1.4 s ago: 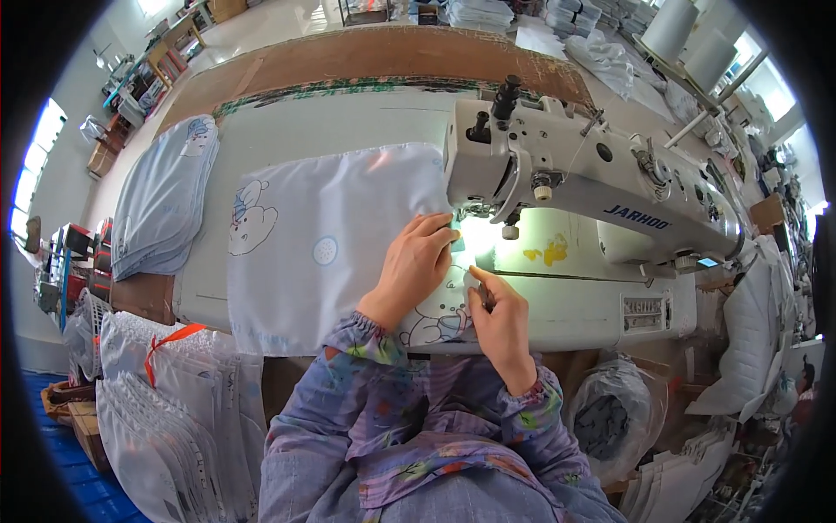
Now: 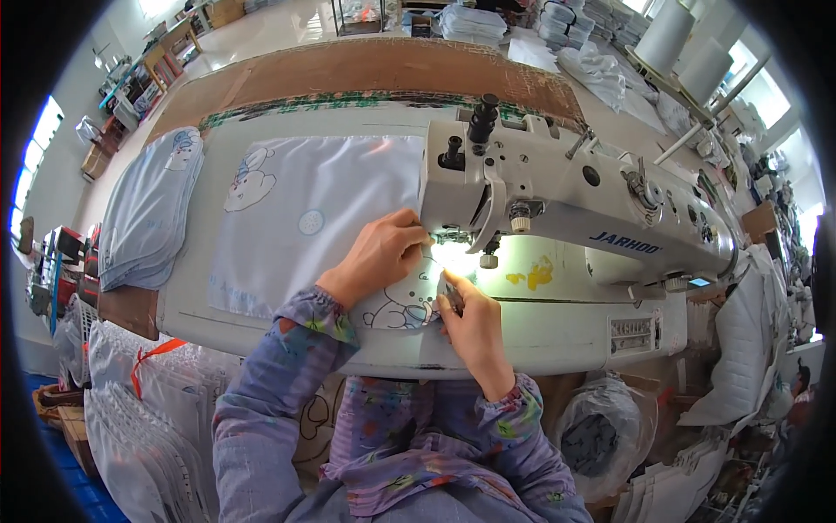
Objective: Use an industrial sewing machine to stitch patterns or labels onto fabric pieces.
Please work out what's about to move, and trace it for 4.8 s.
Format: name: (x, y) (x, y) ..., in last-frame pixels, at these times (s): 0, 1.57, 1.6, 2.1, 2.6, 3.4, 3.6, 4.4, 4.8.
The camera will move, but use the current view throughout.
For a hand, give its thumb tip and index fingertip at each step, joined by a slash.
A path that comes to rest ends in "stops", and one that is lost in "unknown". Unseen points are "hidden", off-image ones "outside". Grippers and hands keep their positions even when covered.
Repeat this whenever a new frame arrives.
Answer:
pale blue fabric piece with bunny print: (327, 225) (413, 341) (413, 342) (465, 334) (488, 306) (499, 286) (503, 280) (512, 276) (476, 274)
small thread snips: (453, 298) (522, 421) (519, 424) hidden hidden hidden (482, 313) (441, 243) (446, 357)
right hand: (440, 298)/(444, 272) (493, 423)/(494, 396) (492, 426)/(492, 399) (576, 315)/(570, 304) (524, 261)/(539, 229) (544, 373)/(558, 348) (476, 322)/(482, 306) (430, 262)/(434, 250) (454, 363)/(456, 345)

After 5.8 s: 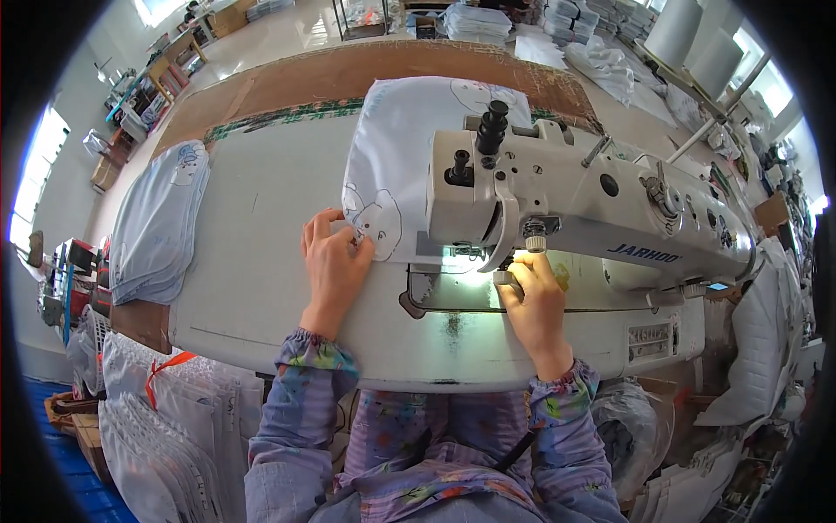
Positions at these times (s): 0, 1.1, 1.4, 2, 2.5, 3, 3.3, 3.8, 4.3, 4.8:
pale blue fabric piece with bunny print: (418, 163) (395, 127) (56, 369) (148, 479) stops
pale blue fabric piece with puppy print: (157, 216) (157, 216) (157, 216) (157, 216) (149, 226) (165, 210) (191, 183) (326, 291) (317, 310) (319, 303)
small thread snips: (512, 280) (537, 269) (526, 264) (538, 257) (573, 340) hidden hidden hidden hidden hidden
gray rectangular patch: (431, 245) (156, 365) (113, 387) (177, 510) (177, 510) hidden hidden hidden hidden hidden
gray rectangular patch: hidden hidden hidden hidden hidden hidden hidden hidden (626, 383) (433, 292)
left hand: (363, 242)/(354, 247) (323, 178)/(332, 147) (87, 443)/(67, 428) outside (183, 251)/(169, 230) (144, 244)/(150, 233) (197, 264)/(194, 240) (386, 294)/(395, 261) (430, 309)/(421, 268) (412, 293)/(415, 266)
right hand: (506, 285)/(511, 271) (532, 264)/(528, 255) (521, 259)/(518, 250) (538, 254)/(539, 243) (566, 331)/(566, 318) (639, 455)/(640, 455) (596, 433)/(602, 438) (623, 448)/(625, 451) (613, 374)/(617, 370) (456, 317)/(445, 297)

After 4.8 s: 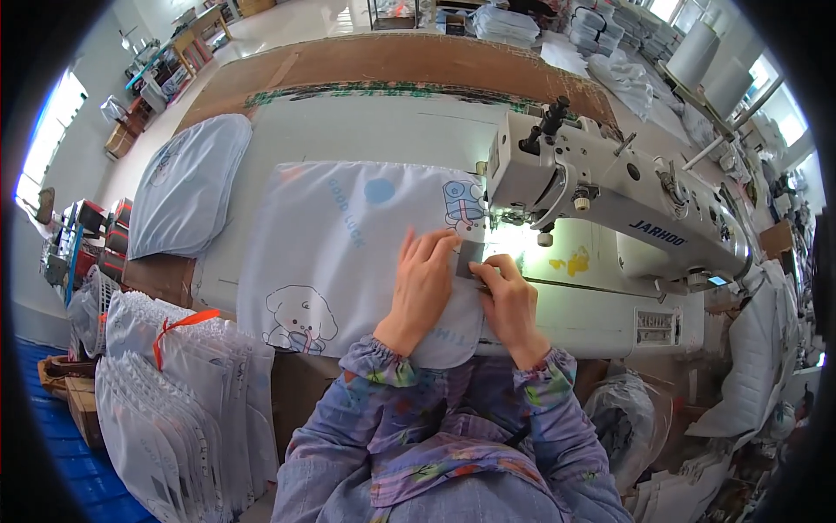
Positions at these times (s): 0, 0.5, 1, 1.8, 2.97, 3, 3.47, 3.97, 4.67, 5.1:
pale blue fabric piece with puppy print: (363, 259) (366, 258) (369, 258) (387, 244) (383, 210) (384, 209) (392, 221) (473, 319) (470, 308) (524, 300)
small thread snips: hidden (480, 373) (480, 366) (493, 330) (493, 303) (493, 301) (526, 346) (557, 389) (553, 405) hidden
gray rectangular patch: (469, 259) (469, 260) (472, 265) (488, 245) (487, 227) (487, 226) (480, 227) (473, 228) hidden hidden
left hand: (449, 259)/(455, 234) (459, 275)/(466, 261) (462, 280)/(468, 266) (478, 260)/(484, 245) (470, 240)/(479, 236) (470, 239)/(478, 234) (414, 136)/(407, 128) (406, 266)/(404, 247) (479, 247)/(478, 225) (475, 254)/(478, 239)
right hand: (487, 286)/(479, 265) (465, 361)/(468, 331) (459, 357)/(465, 327) (480, 324)/(483, 300) (480, 302)/(483, 276) (480, 300)/(484, 274) (446, 363)/(450, 318) (532, 392)/(533, 368) (530, 406)/(532, 379) (578, 258)/(586, 238)

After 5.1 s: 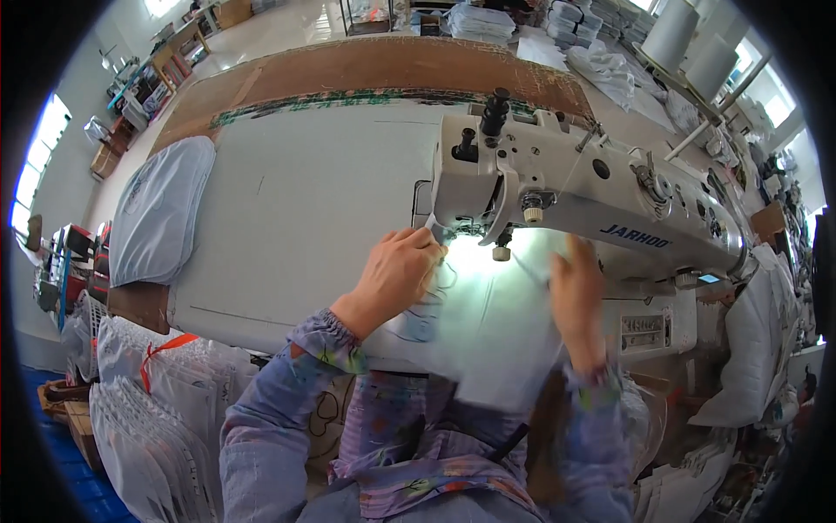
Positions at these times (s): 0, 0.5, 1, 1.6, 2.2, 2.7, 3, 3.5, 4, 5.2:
pale blue fabric piece with puppy print: (494, 314) (508, 295) (510, 294) (506, 293) (518, 279) (509, 286) (510, 291) (511, 277) (415, 175) (418, 165)
small thread snips: hidden hidden hidden hidden (440, 265) (595, 341) hidden hidden hidden (512, 261)
gray rectangular patch: hidden (447, 256) (451, 258) (449, 247) (444, 243) (445, 244) (448, 247) (437, 247) (429, 247) (455, 251)
left hand: (440, 267)/(444, 251) (454, 286)/(449, 255) (455, 289)/(449, 257) (448, 277)/(446, 251) (422, 254)/(423, 243) (393, 233)/(392, 220) (451, 289)/(442, 258) (452, 264)/(444, 237) (378, 219)/(351, 202) (435, 262)/(443, 254)
right hand: (555, 264)/(563, 242) (572, 341)/(590, 312) (575, 340)/(587, 318) (580, 333)/(597, 310) (444, 276)/(451, 263) (571, 319)/(592, 297) (566, 342)/(594, 308) (570, 331)/(598, 292) (551, 220)/(556, 219) (510, 257)/(510, 243)

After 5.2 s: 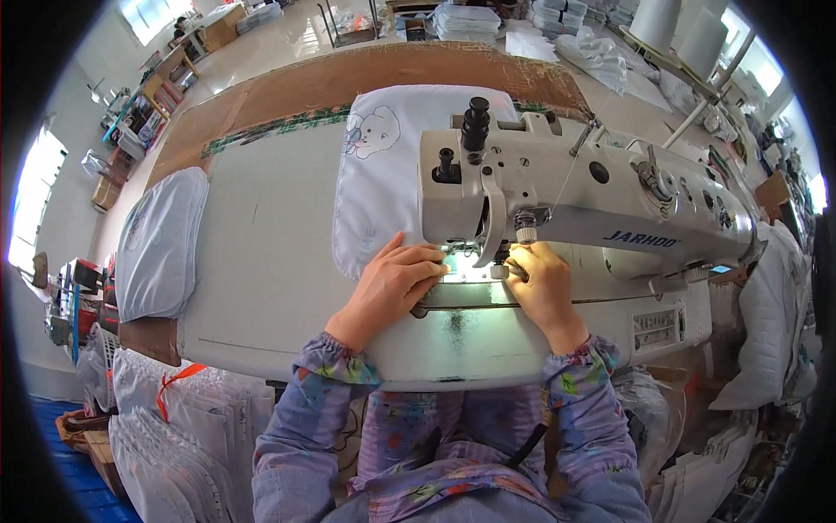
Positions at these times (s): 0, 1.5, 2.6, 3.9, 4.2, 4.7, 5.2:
pale blue fabric piece with puppy print: (411, 177) (201, 212) (162, 495) stops
pale blue fabric piece with bear print: (161, 242) (161, 242) (161, 242) (312, 307) (341, 318) (346, 310) (335, 316)
small thread snips: (515, 271) (554, 253) (539, 273) (466, 366) hidden hidden hidden
gray rectangular patch: (455, 265) (239, 264) outside hidden hidden hidden hidden
left hand: (435, 279)/(442, 270) (183, 226)/(172, 232) (149, 396)/(132, 387) (424, 321)/(424, 285) (428, 313)/(423, 276) (415, 308)/(416, 273) (403, 302)/(408, 272)
right hand: (512, 266)/(511, 252) (531, 250)/(532, 243) (529, 264)/(528, 256) (454, 361)/(451, 336) (498, 397)/(499, 381) (604, 431)/(606, 436) (636, 428)/(635, 429)

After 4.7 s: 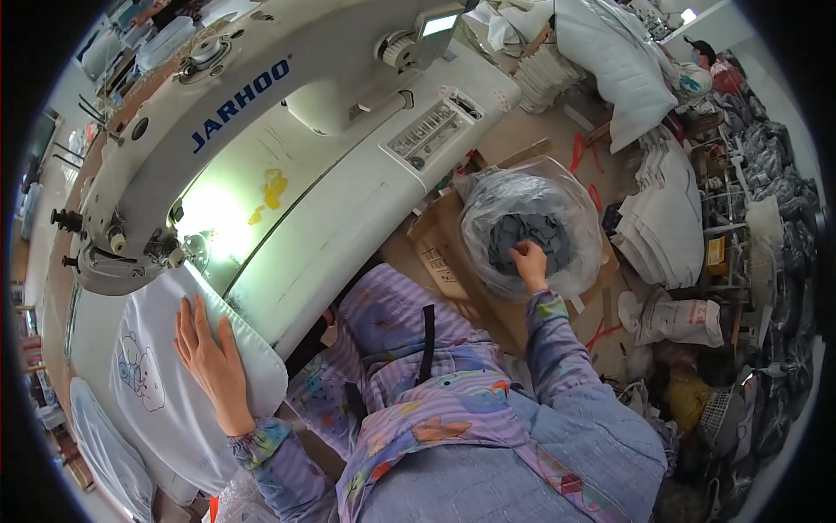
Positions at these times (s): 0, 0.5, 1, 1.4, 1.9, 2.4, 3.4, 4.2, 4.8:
pale blue fabric piece with bear print: (183, 373) (174, 386) (138, 412) (130, 424) (135, 422) (124, 401) (110, 391) (166, 352) (202, 380)
small thread snips: hidden hidden hidden hidden (287, 331) (272, 304) (259, 296) (309, 394) (388, 279)
gray rectangular patch: hidden (540, 229) (225, 309) (214, 307) (219, 304) (214, 277) (196, 269) stops
left hand: (219, 321)/(196, 298) (205, 327)/(187, 305) (203, 321)/(198, 309) (222, 318)/(215, 307) (222, 317)/(214, 304) (213, 287)/(205, 272) (202, 293)/(201, 280) (133, 296)/(126, 299) (228, 290)/(203, 274)
right hand: (512, 246)/(519, 248) (533, 222)/(535, 223) (229, 296)/(232, 284) (266, 302)/(262, 292) (274, 343)/(251, 315) (258, 303)/(239, 283) (249, 310)/(234, 287) (304, 408)/(261, 379) (364, 293)/(350, 281)

